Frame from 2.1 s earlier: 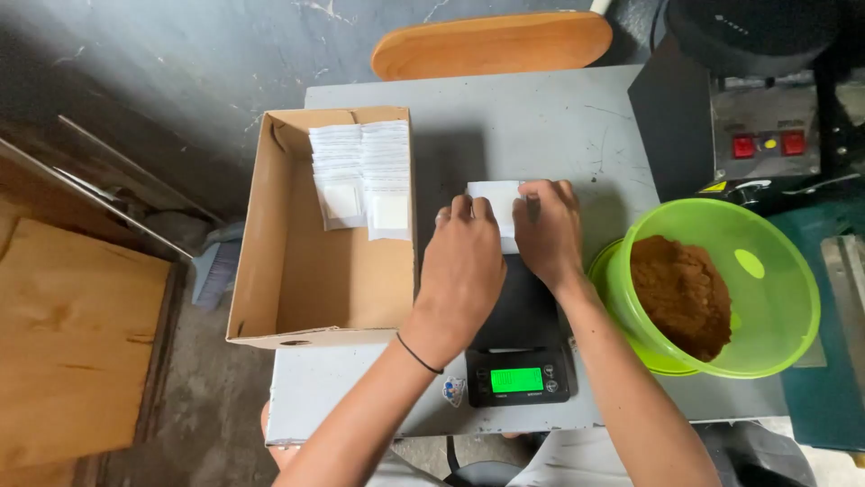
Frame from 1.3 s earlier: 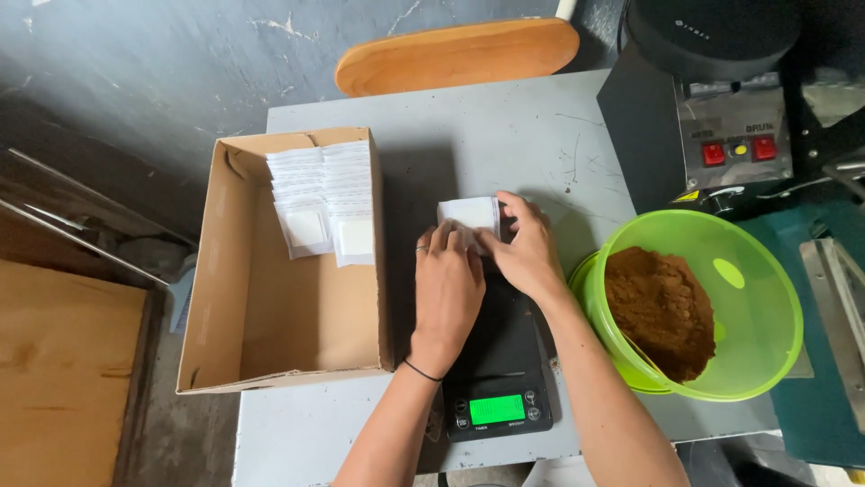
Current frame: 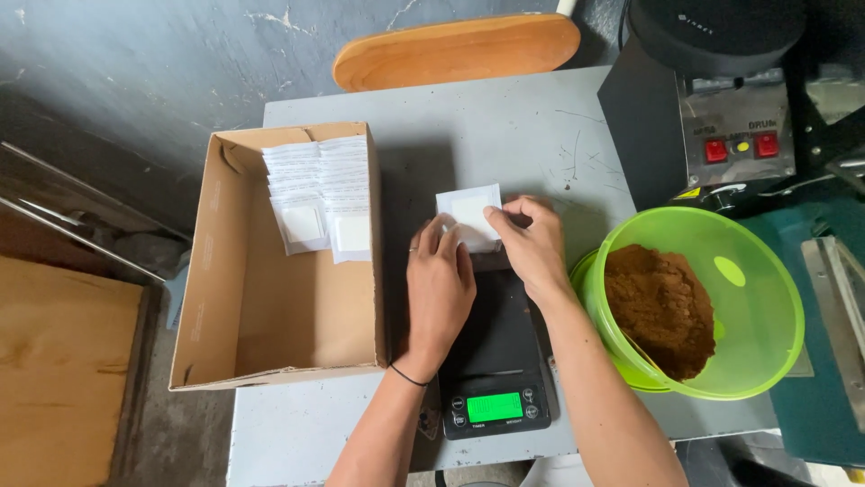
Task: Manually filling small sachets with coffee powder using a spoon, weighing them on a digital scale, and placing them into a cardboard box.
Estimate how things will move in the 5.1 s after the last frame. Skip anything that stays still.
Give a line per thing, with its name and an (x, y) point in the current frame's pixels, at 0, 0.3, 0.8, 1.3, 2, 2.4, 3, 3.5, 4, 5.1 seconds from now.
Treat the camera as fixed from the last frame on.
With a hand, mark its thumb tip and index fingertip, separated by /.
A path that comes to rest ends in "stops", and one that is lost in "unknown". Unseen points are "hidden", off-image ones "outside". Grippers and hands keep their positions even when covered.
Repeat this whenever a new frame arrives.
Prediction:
left hand: (461, 247)/(459, 227) (448, 237)/(440, 210) (446, 228)/(446, 225) (494, 241)/(480, 234) (460, 230)/(467, 231) (486, 238)/(485, 233) (481, 237)/(479, 239) (482, 235)/(481, 242) (482, 236)/(482, 243) (478, 242)/(476, 247)
right hand: (486, 209)/(497, 212) (492, 210)/(497, 217) (508, 211)/(501, 222) (496, 238)/(499, 247) (482, 243)/(473, 229) (498, 239)/(485, 225) (498, 240)/(484, 229) (498, 242)/(484, 232) (498, 244)/(483, 235) (493, 251)/(481, 231)

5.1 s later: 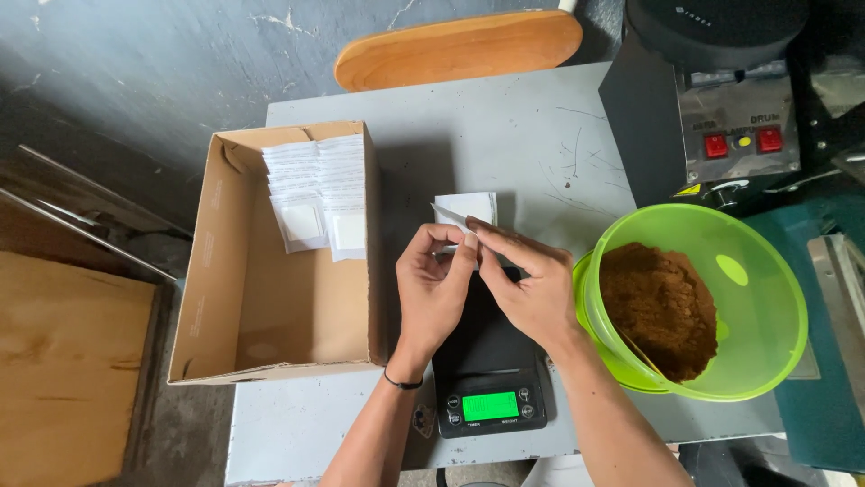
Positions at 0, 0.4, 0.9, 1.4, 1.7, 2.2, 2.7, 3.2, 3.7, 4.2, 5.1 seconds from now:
white paper sachet: (457, 222) (467, 230) (474, 232) (476, 219) (475, 231) (482, 240) (495, 246) (486, 266) (500, 277) (515, 276) (555, 294)
left hand: (471, 238)/(469, 243) (471, 242)/(471, 253) (473, 244)/(464, 253) (483, 257)/(473, 259) (430, 233)/(429, 202) (436, 231)/(447, 206) (479, 273)/(489, 198) (476, 281)/(483, 235) (506, 275)/(509, 242) (524, 293)/(524, 246) (551, 304)/(565, 256)
right hand: (485, 247)/(472, 227) (494, 234)/(485, 225) (505, 232)/(495, 239) (495, 237)/(477, 238) (495, 240)/(476, 231) (504, 238)/(481, 247) (521, 248)/(502, 260) (458, 304)/(498, 293) (477, 301)/(511, 289) (507, 300)/(521, 294) (671, 350)/(689, 376)

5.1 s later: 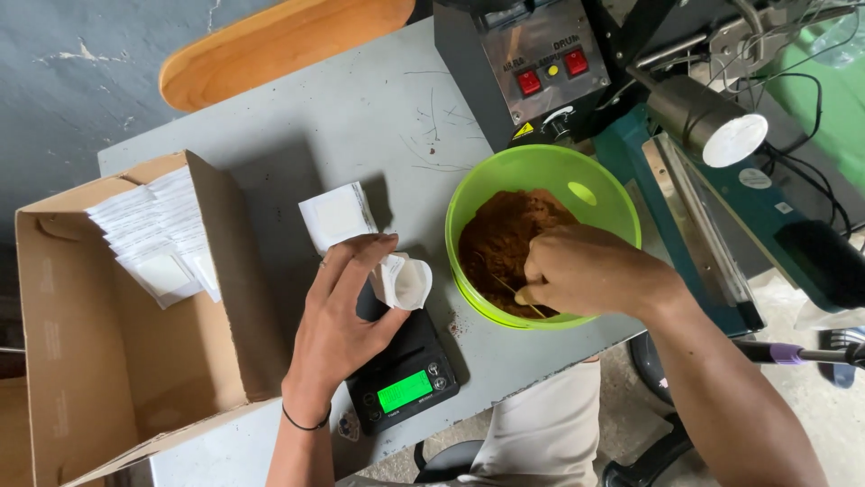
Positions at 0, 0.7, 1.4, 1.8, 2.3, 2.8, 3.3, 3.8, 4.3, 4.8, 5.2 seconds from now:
white paper sachet: (401, 281) (447, 309) (441, 320) (429, 317) (418, 301) (426, 278) (443, 258) (442, 255) (422, 263) stops
small gold spoon: (519, 295) (501, 210) (477, 246) (488, 246) (503, 245) (512, 233) (530, 196) (486, 257) (526, 225) (519, 243) (523, 213)
left hand: (406, 290)/(395, 243) (458, 331)/(450, 283) (445, 341)/(442, 288) (439, 339)/(429, 291) (431, 326)/(411, 274) (448, 302)/(422, 251) (464, 279)/(431, 235) (468, 272)/(435, 230) (443, 281)/(412, 238) (447, 291)/(410, 240) (455, 285)/(414, 239)
right hand: (535, 292)/(555, 310) (527, 201)/(520, 201) (492, 236)/(481, 245) (554, 215)/(571, 233) (494, 234)/(507, 254) (526, 197)/(529, 234) (571, 139)/(560, 189) (515, 243)/(492, 239) (550, 199)/(548, 200) (539, 206)/(531, 227) (575, 177)/(560, 187)

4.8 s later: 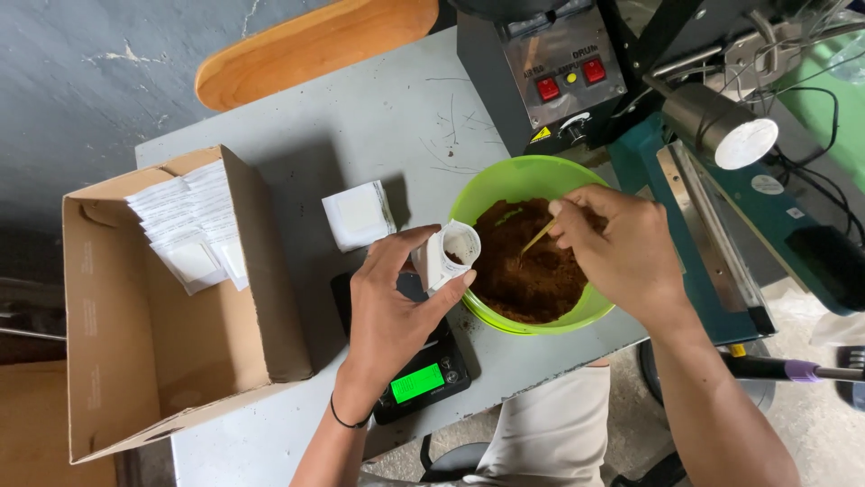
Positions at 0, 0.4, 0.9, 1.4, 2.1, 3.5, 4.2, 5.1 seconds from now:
white paper sachet: (449, 256) (449, 254) (454, 254) (426, 276) (383, 296) (384, 304) (400, 293) (422, 281)
small gold spoon: (538, 237) (544, 207) (530, 211) (515, 216) (511, 254) (507, 252) (513, 245) (450, 282)
left hand: (469, 278)/(435, 229) (477, 273)/(439, 229) (477, 272)/(440, 231) (446, 295)/(420, 252) (400, 313)/(374, 283) (394, 336)/(363, 272) (388, 323)/(388, 272) (427, 312)/(421, 264)
right hand: (559, 201)/(550, 222) (595, 173)/(581, 183) (504, 237)/(485, 244) (577, 193)/(570, 190) (521, 244)/(513, 242) (516, 238)/(512, 243) (527, 230)/(523, 234) (478, 296)/(467, 282)

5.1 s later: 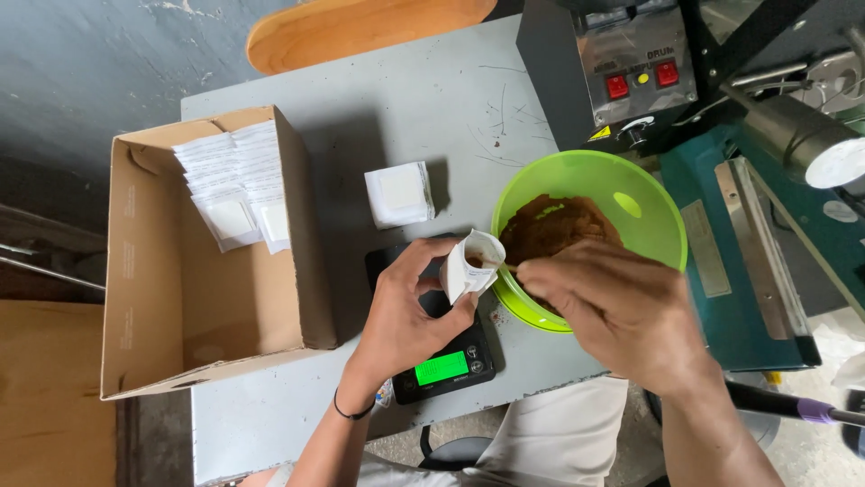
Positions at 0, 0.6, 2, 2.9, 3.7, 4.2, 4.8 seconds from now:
white paper sachet: (470, 265) (421, 279) (426, 280) (462, 272) (450, 268) (424, 285) (412, 288)
small gold spoon: (508, 268) (564, 215) (543, 249) (567, 220) (502, 259) (555, 249) (540, 263)
left hand: (472, 297)/(471, 248) (416, 305)/(414, 263) (425, 317)/(409, 248) (464, 302)/(458, 248) (451, 297)/(440, 245) (420, 309)/(413, 255) (368, 297)/(368, 260)
right hand: (535, 286)/(527, 269) (606, 202)/(602, 195) (560, 242)/(557, 240) (614, 202)/(608, 218) (534, 269)/(534, 257) (565, 235)/(564, 241) (554, 256)/(562, 272)

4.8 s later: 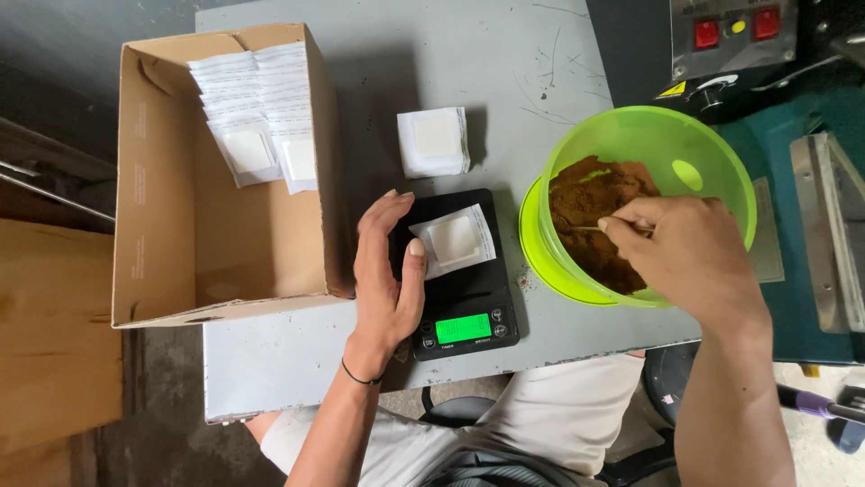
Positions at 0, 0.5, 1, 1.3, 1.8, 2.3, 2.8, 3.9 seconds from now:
white paper sachet: (453, 241) (453, 241) (462, 243) (464, 242) (453, 239) (424, 245) (420, 253) (414, 263)
small gold spoon: (588, 229) (609, 237) (622, 276) (627, 282) stops
left hand: (411, 245)/(411, 204) (426, 247)/(420, 211) (470, 266)/(448, 206) (453, 256)/(441, 219) (436, 252)/(430, 232) (440, 262)/(421, 221) (454, 280)/(445, 256) (418, 287)/(417, 269)
right hand: (608, 223)/(613, 241) (632, 234)/(632, 244) (641, 251)/(637, 251) (509, 304)/(500, 291) (472, 247)/(482, 242) (437, 239)/(432, 232) (435, 221)/(432, 191) (424, 232)/(427, 201)

